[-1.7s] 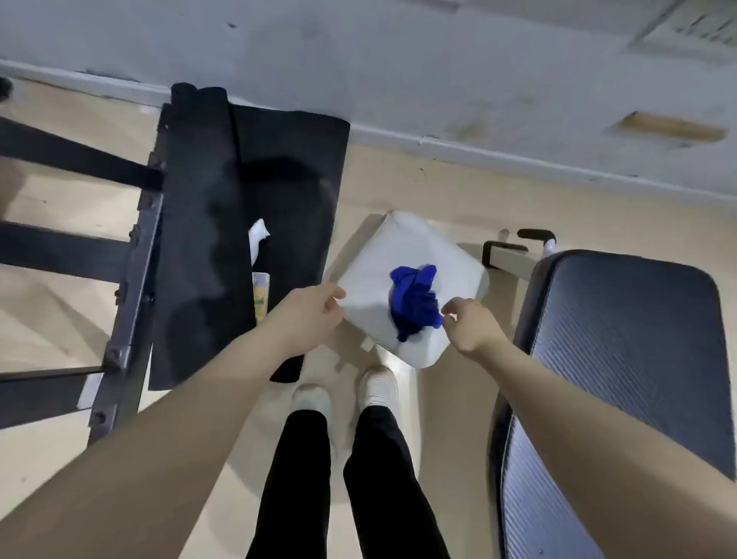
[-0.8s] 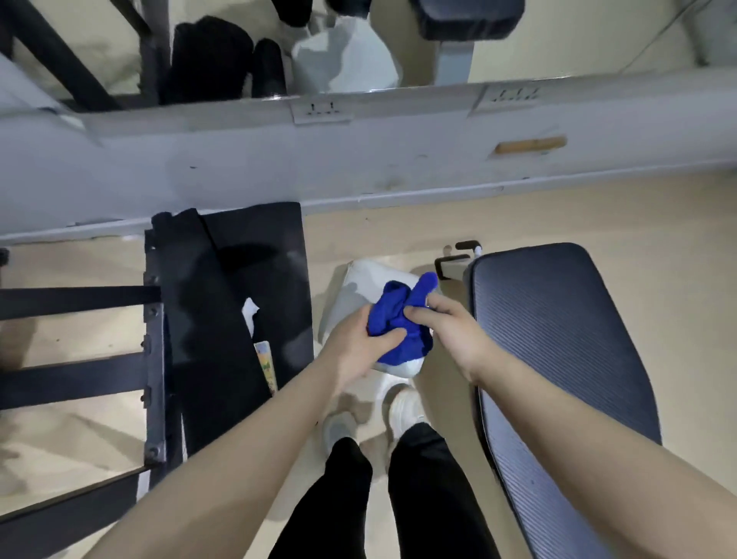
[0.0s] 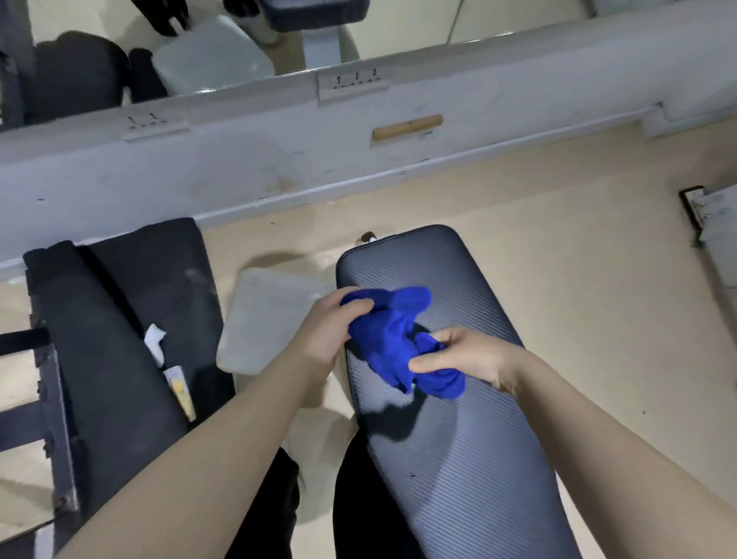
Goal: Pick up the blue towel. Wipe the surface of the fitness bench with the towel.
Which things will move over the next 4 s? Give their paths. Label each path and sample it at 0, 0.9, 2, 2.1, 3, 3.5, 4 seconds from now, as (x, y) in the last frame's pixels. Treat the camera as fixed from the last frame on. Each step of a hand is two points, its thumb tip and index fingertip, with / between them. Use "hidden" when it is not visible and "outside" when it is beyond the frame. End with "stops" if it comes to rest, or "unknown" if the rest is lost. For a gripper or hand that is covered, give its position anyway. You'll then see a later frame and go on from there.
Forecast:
blue towel: (398, 340) (413, 314) (435, 270) (435, 274) (392, 289) (356, 300) (370, 303)
left hand: (374, 302)/(385, 298) (398, 282)/(405, 291) (389, 298)/(349, 251) (381, 301)/(355, 249) (373, 300)/(350, 249) (318, 267)/(326, 262) (314, 283)/(339, 287)
right hand: (404, 371)/(408, 368) (422, 294)/(417, 291) (409, 277)/(413, 249) (417, 285)/(409, 256) (367, 301)/(362, 269) (332, 314)/(324, 281) (350, 308)/(343, 279)

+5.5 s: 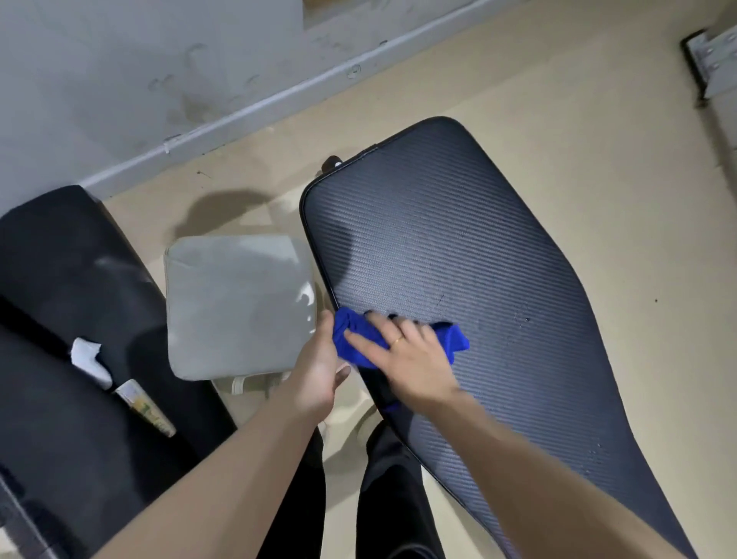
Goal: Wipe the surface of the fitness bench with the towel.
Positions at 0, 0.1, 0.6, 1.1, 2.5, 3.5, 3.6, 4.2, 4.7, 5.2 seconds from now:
blue towel: (394, 340) (420, 305) (424, 330) (520, 240) (448, 332) (454, 346) (430, 387) (432, 400) (491, 347) (547, 312)
left hand: (328, 308)/(358, 317) (340, 310)/(371, 315) (380, 327)/(340, 316) (437, 311)/(340, 295) (399, 354)/(327, 310) (379, 395)/(348, 330) (377, 389)/(351, 331) (372, 400)/(342, 331) (434, 414)/(364, 374) (469, 386)/(378, 367)
right hand: (387, 359)/(353, 330) (426, 306)/(394, 274) (418, 359)/(382, 324) (507, 254)/(494, 214) (437, 374)/(414, 331) (442, 365)/(424, 324) (425, 421)/(398, 379) (419, 437)/(395, 394) (483, 353)/(465, 315) (554, 315)/(538, 275)

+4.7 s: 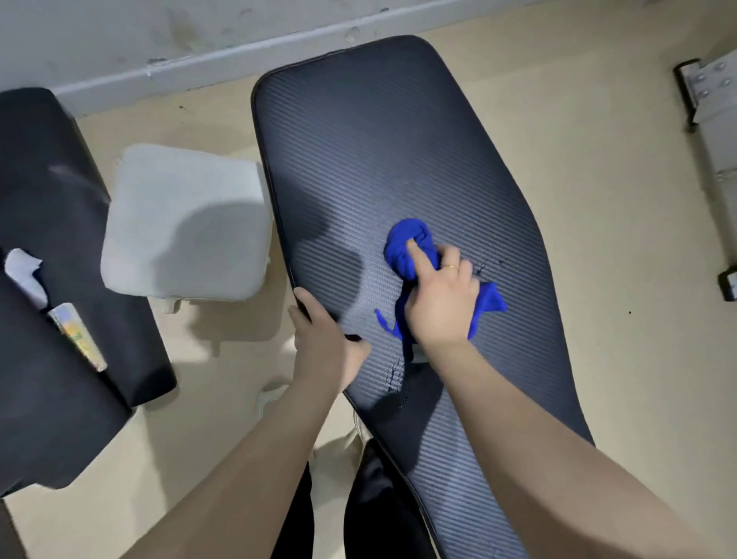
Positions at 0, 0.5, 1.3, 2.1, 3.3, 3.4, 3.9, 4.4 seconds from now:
blue towel: (435, 277) (500, 254) (486, 305) (449, 297) (395, 394) (408, 348) (424, 436) (430, 445)
left hand: (364, 336)/(296, 285) (405, 312)/(310, 276) (404, 322)/(323, 271) (384, 332)/(304, 281) (327, 383)/(323, 333) (322, 381)/(319, 335) (351, 399)/(335, 361) (364, 393)/(339, 359)
right hand: (425, 280)/(412, 242) (507, 257)/(495, 214) (478, 324)/(460, 279) (446, 305)/(427, 266) (400, 415)/(358, 396) (407, 356)/(374, 328) (433, 449)/(392, 419) (439, 483)/(398, 440)

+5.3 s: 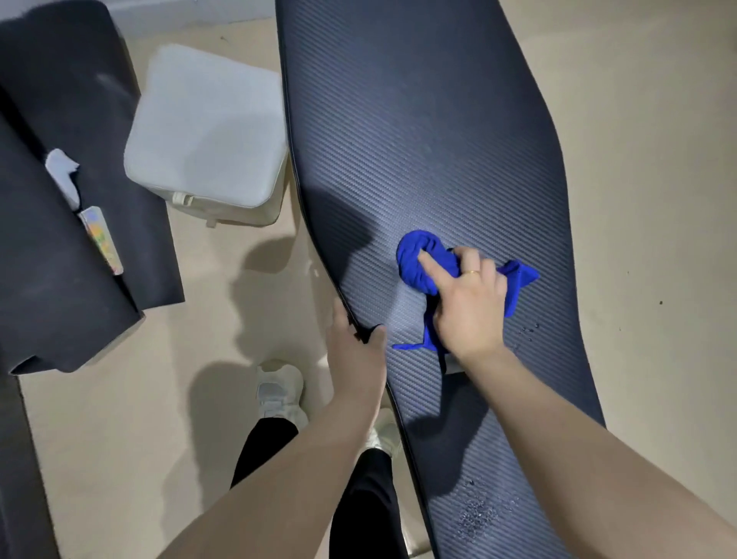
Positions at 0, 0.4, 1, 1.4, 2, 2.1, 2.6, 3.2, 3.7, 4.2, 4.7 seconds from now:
blue towel: (449, 282) (484, 306) (567, 310) (473, 343) (383, 304) (394, 361) (405, 375) (436, 399) (475, 377) (544, 368) (481, 388)
left hand: (388, 328)/(352, 301) (379, 327)/(357, 292) (416, 332)/(338, 306) (384, 344)/(354, 297) (306, 319)/(319, 295) (307, 328)/(321, 305) (338, 356)/(337, 326) (376, 412)/(367, 348) (404, 388)/(385, 345) (398, 382)/(375, 340) (399, 380)/(374, 341)
right hand: (446, 301)/(424, 255) (485, 315)/(455, 274) (580, 321)/(577, 275) (460, 352)/(454, 303) (380, 323)/(346, 290) (393, 390)/(358, 361) (401, 399)/(369, 365) (423, 423)/(406, 371) (446, 381)/(458, 342) (526, 367)/(531, 331) (452, 393)/(459, 357)

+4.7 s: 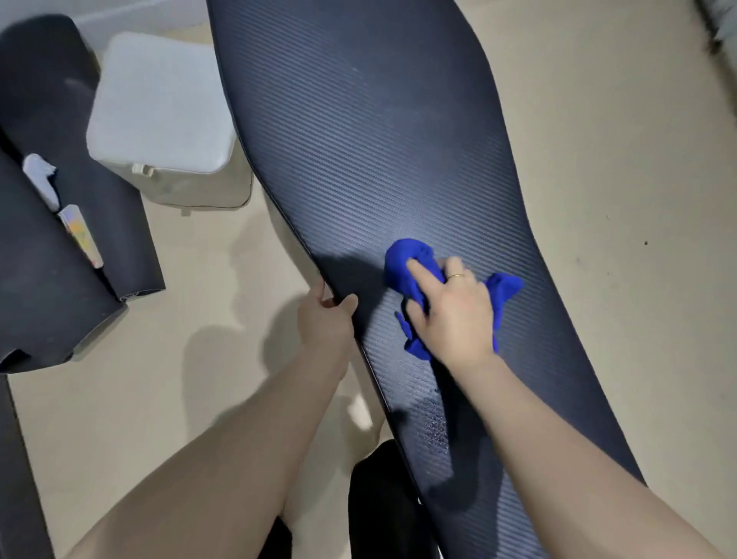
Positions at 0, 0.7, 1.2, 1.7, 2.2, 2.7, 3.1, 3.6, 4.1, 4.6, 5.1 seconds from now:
blue towel: (438, 293) (384, 370) (406, 387) (427, 405) (452, 414) (495, 321) (453, 397) (430, 483) (460, 491) (531, 469) (533, 419)
left hand: (355, 298)/(330, 268) (346, 303)/(327, 261) (359, 329)/(343, 290) (374, 335)/(342, 290) (370, 332)/(341, 291) (368, 327)/(340, 291) (365, 322)/(338, 290) (364, 332)/(328, 303) (408, 409)/(368, 375) (420, 402)/(367, 379) (424, 408)/(369, 379)
right hand: (409, 301)/(413, 266) (355, 381)/(358, 354) (391, 390)/(385, 358) (404, 403)/(417, 364) (433, 403)/(440, 369) (486, 300)/(492, 277) (431, 394)/(431, 364) (409, 493)/(396, 459) (427, 501)/(426, 457) (516, 464)/(513, 426) (521, 409)/(526, 381)

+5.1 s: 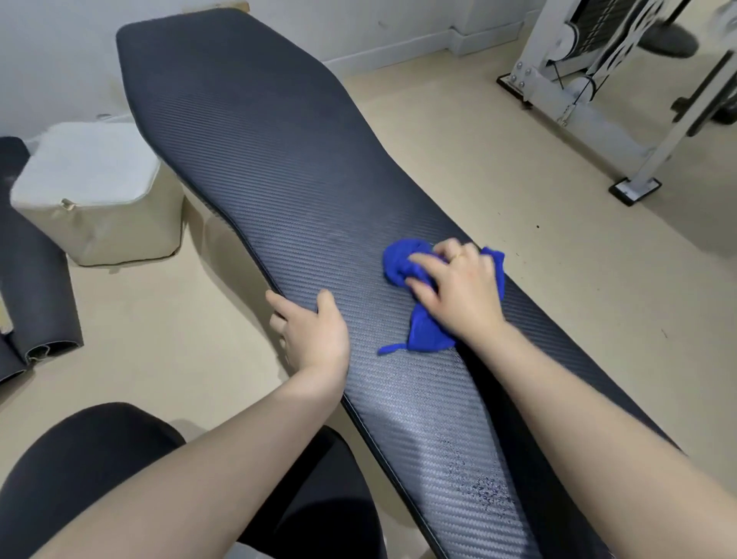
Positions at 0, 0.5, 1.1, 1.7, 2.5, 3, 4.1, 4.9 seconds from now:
blue towel: (431, 288) (366, 353) (376, 306) (436, 347) (435, 466) (450, 441) (513, 331) (519, 526)
left hand: (320, 292)/(268, 289) (294, 280)/(275, 287) (307, 328)/(287, 303) (342, 361)/(298, 327) (339, 362)/(299, 322) (340, 360)/(298, 321) (363, 428)/(332, 394) (389, 471)/(336, 434)
right hand: (411, 273)/(415, 259) (336, 356)/(327, 336) (343, 297)/(346, 281) (412, 332)/(421, 313) (411, 440)/(427, 410) (423, 414)/(434, 385) (506, 321)/(505, 311) (498, 537)/(470, 489)

